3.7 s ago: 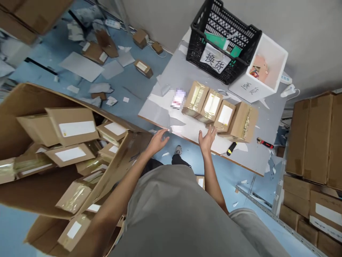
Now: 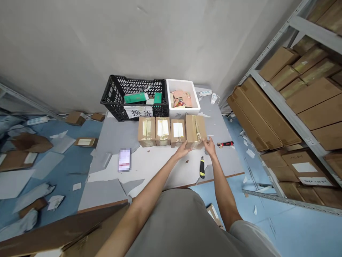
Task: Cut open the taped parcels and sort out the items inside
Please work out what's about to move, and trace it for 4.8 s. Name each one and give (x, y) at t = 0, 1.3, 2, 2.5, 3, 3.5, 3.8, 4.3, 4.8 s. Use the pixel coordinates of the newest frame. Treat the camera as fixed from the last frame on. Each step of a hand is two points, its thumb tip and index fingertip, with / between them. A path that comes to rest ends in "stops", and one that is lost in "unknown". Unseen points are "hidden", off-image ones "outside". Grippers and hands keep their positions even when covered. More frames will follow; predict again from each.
large taped cardboard parcel: (196, 131) (170, 164) (168, 167) (166, 165) (164, 166) (165, 167) (163, 169) (162, 169) (162, 165)
left hand: (195, 147)/(189, 138) (150, 188)/(150, 174) (148, 181)/(152, 181) (150, 184)/(148, 181) (143, 179)/(145, 177) (153, 187)/(152, 179) (148, 181)/(148, 181) (150, 186)/(147, 184) (149, 174)/(143, 169)
right hand: (203, 138)/(209, 136) (191, 173)/(188, 166) (189, 168)/(186, 172) (187, 173)/(187, 172) (190, 163)/(188, 163) (181, 175)/(182, 172) (184, 170)/(184, 168) (181, 182)/(181, 176) (180, 161)/(181, 160)

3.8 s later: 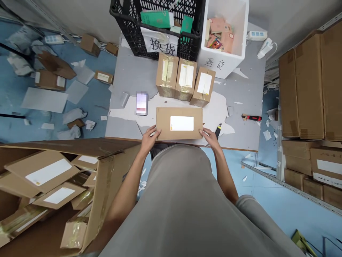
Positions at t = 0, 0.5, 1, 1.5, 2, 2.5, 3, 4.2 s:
large taped cardboard parcel: (179, 124) (178, 123) (178, 120) (193, 120) (179, 119) (162, 118) (175, 120) (184, 118)
left hand: (161, 130)/(160, 130) (163, 135)/(160, 132) (163, 124)/(157, 118) (196, 135)/(196, 119) (165, 127)/(161, 119) (136, 122)/(139, 123) (159, 124)/(155, 124) (167, 117)/(164, 120)
right hand: (199, 131)/(198, 129) (193, 141)/(193, 135) (197, 121)/(197, 120) (216, 123)/(213, 125) (199, 118)/(199, 121) (152, 120)/(155, 121) (195, 122)/(195, 125) (204, 121)/(203, 123)

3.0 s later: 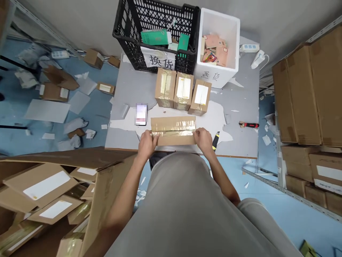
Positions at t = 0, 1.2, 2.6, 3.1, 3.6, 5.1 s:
large taped cardboard parcel: (173, 131) (182, 128) (182, 127) (184, 126) stops
black and yellow utility knife: (215, 141) hidden (214, 136) (197, 135) (161, 132) (212, 124)
left hand: (158, 134)/(154, 134) (165, 128)/(162, 130) (160, 111)/(158, 109) (171, 131)/(165, 119) (170, 130)/(168, 121) (170, 130)/(169, 122)
right hand: (193, 132)/(193, 134) (202, 131)/(201, 132) (211, 137)/(218, 135) unknown

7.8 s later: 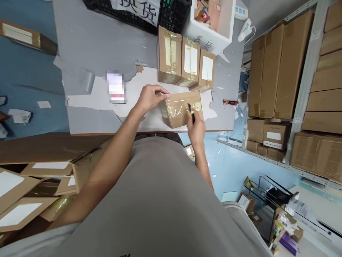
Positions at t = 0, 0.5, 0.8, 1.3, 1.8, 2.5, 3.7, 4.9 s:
large taped cardboard parcel: (183, 109) (183, 109) (183, 108) (183, 108) (183, 109) (169, 110) (166, 108) (161, 108)
black and yellow utility knife: (192, 114) (176, 117) (171, 111) (168, 111) (172, 129) (190, 123) (188, 111) (190, 122)
left hand: (170, 96)/(168, 95) (172, 99)/(168, 95) (172, 97)/(167, 95) (170, 99)/(167, 95) (170, 99)/(167, 96) (158, 97)/(152, 87) (185, 114)/(189, 106) (173, 113)/(177, 101)
right hand: (190, 113)/(190, 108) (173, 118)/(174, 110) (169, 112)/(170, 104) (167, 110)/(168, 106) (176, 133)/(174, 127) (189, 123)/(189, 118) (188, 113)/(189, 107) (191, 115)/(189, 118)

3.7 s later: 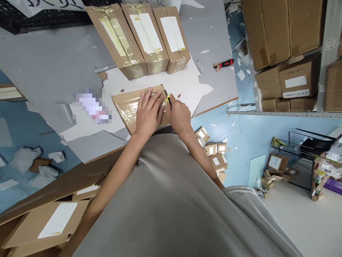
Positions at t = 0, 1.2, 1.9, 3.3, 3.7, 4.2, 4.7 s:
large taped cardboard parcel: (140, 109) (134, 112) (153, 108) (165, 107) (167, 108) (148, 114) (166, 108)
black and yellow utility knife: (168, 101) (181, 110) (185, 110) (182, 103) (207, 99) (182, 111) (188, 103)
left hand: (165, 106)/(166, 95) (150, 112)/(149, 96) (136, 122)/(122, 107) (150, 116)/(147, 108) (148, 118)/(145, 109) (121, 127)/(117, 119) (151, 119)/(148, 113)
right hand: (169, 103)/(169, 95) (179, 102)/(177, 106) (182, 104)/(181, 108) (179, 105)/(177, 106) (203, 101)/(198, 101) (180, 107)/(180, 104) (188, 102)/(186, 93)

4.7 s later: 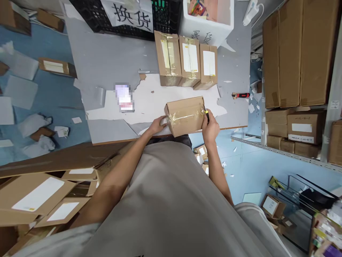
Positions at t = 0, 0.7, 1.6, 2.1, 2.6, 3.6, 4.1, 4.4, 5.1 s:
large taped cardboard parcel: (185, 116) (186, 116) (188, 116) (188, 117) (186, 117) (176, 114) (176, 115) stops
black and yellow utility knife: (207, 117) (189, 125) (174, 133) (171, 129) (219, 122) (199, 123) (197, 120) (198, 120) (199, 125)
left hand: (168, 122)/(167, 116) (173, 110)/(172, 104) (173, 112)/(172, 105) (173, 112)/(172, 106) (166, 118)/(159, 106) (176, 117)/(173, 102) (177, 117)/(173, 103) (177, 117)/(174, 102) (177, 117)/(176, 104)
right hand: (208, 116)/(207, 109) (190, 126)/(188, 116) (178, 138)/(176, 134) (176, 140)/(172, 131) (212, 122)/(212, 114) (200, 125)/(200, 118) (195, 125)/(199, 117) (195, 126)/(199, 117) (200, 131)/(200, 126)

